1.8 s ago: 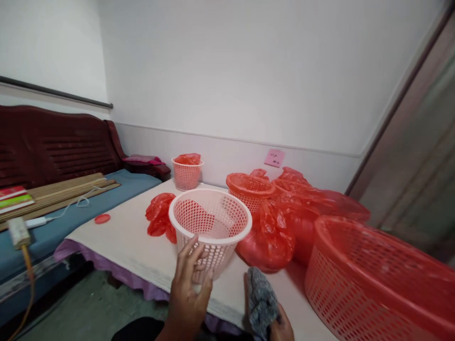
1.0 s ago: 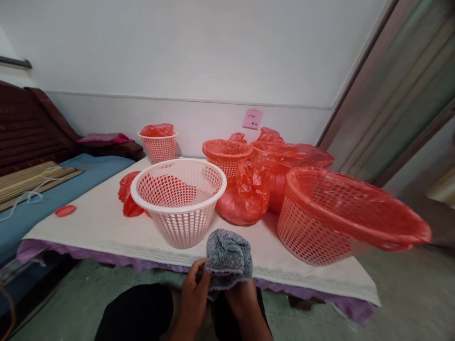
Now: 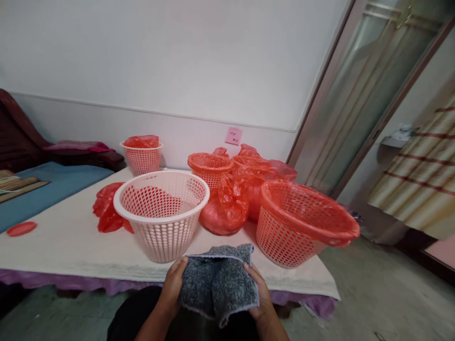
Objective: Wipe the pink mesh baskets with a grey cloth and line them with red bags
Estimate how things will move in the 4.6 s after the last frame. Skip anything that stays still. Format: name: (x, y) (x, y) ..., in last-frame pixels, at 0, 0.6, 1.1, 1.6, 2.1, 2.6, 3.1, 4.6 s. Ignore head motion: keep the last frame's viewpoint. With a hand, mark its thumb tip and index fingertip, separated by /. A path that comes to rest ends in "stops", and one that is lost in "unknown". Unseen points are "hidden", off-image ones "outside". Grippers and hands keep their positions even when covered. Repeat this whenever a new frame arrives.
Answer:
grey cloth: (219, 282) (226, 260) (227, 257) (229, 252) (229, 256) (227, 262) (222, 256) (216, 259)
left hand: (191, 256)/(194, 263) (219, 264)/(216, 237) (215, 236)/(216, 241) (224, 243)/(227, 249) (216, 242)/(218, 241) (203, 242)/(211, 244) (196, 241)/(201, 241) (200, 246)/(204, 244)
right hand: (243, 264)/(241, 259) (229, 244)/(224, 237) (245, 240)/(243, 237) (235, 248)/(231, 242) (240, 238)/(237, 237) (260, 233)/(260, 233) (256, 232)/(252, 229) (237, 265)/(235, 267)

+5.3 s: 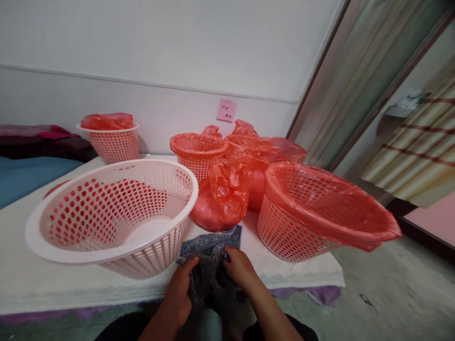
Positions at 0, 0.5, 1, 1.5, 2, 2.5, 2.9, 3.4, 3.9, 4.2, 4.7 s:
grey cloth: (210, 263) (213, 268) (218, 270) (214, 272) (213, 272) (220, 272) (222, 278) (221, 278) (228, 274) (234, 276) (220, 285)
left hand: (202, 258)/(204, 253) (196, 265)/(194, 258) (202, 263)/(202, 253) (206, 263)/(208, 251) (207, 264)/(209, 252) (193, 266)/(193, 249) (192, 261)/(191, 251) (196, 276)/(196, 257) (182, 276)/(183, 271) (219, 279)/(210, 249) (206, 254)/(209, 248)
right hand: (226, 262)/(221, 257) (242, 258)/(236, 252) (242, 261)/(248, 271) (238, 273)/(234, 272) (230, 277)/(227, 274) (265, 242)/(263, 243) (256, 256)/(253, 240) (260, 258)/(252, 251) (274, 244)/(271, 242) (256, 252)/(254, 251) (233, 266)/(233, 256)

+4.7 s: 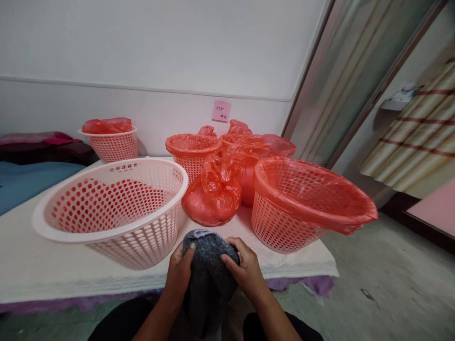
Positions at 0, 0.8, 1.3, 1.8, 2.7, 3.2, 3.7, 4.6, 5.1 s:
grey cloth: (209, 271) (199, 260) (200, 261) (204, 258) (206, 258) (202, 267) (201, 276) (225, 258) (233, 257)
left hand: (196, 242)/(200, 238) (192, 246)/(189, 250) (188, 249)/(189, 235) (188, 249)/(190, 232) (192, 247)/(193, 236) (192, 240)/(200, 236) (192, 243)/(198, 238) (194, 260)/(185, 264) (202, 259)/(206, 275)
right hand: (222, 253)/(222, 245) (209, 274)/(210, 261) (219, 267)/(221, 263) (232, 253)/(234, 254) (235, 249)/(238, 249) (227, 249)/(221, 239) (211, 274)/(204, 258) (244, 237)/(241, 234) (243, 238)/(243, 232)

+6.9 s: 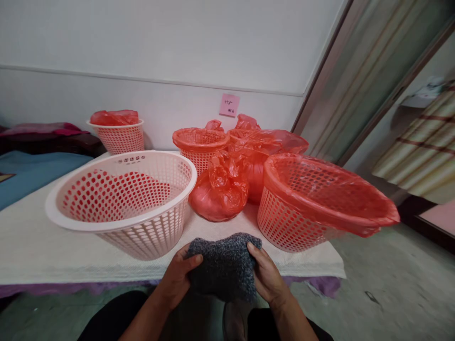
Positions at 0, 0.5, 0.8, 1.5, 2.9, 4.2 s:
grey cloth: (223, 266) (223, 265) (222, 259) (218, 259) (229, 257) (223, 276)
left hand: (205, 256)/(210, 244) (203, 248)/(202, 246) (200, 247)/(199, 240) (195, 243)/(195, 238) (192, 239)/(204, 246) (215, 256)/(219, 252)
right hand: (247, 243)/(240, 239) (253, 243)/(251, 232) (251, 242)/(253, 236) (245, 246)/(243, 235) (241, 256)/(237, 246) (232, 254)/(229, 247)

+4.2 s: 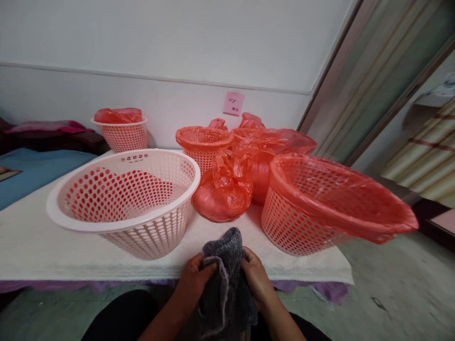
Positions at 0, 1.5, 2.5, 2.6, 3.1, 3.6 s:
grey cloth: (226, 279) (231, 257) (222, 264) (219, 261) (217, 283) (229, 269)
left hand: (218, 258)/(222, 254) (199, 245)/(197, 239) (223, 279)/(210, 250) (223, 273)/(210, 248) (205, 263)/(211, 249) (218, 284)/(217, 254)
right hand: (235, 256)/(232, 249) (275, 245)/(276, 240) (230, 256)/(228, 237) (232, 258)/(227, 236) (238, 256)/(226, 247) (236, 245)/(230, 243)

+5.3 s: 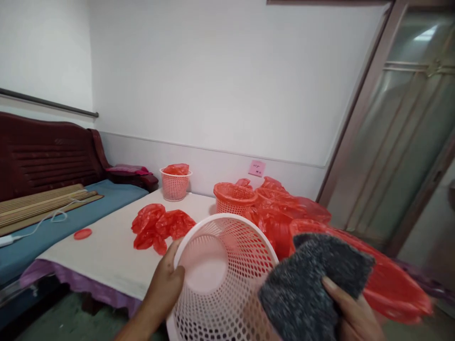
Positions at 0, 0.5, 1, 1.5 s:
grey cloth: hidden (198, 243) (220, 236) (251, 245)
pale pink unlined mesh basket: (222, 282) (245, 287) (236, 296) (230, 292)
left hand: (184, 265)/(188, 235) (203, 276)/(207, 245) (199, 284)/(208, 247) (190, 278)/(196, 243)

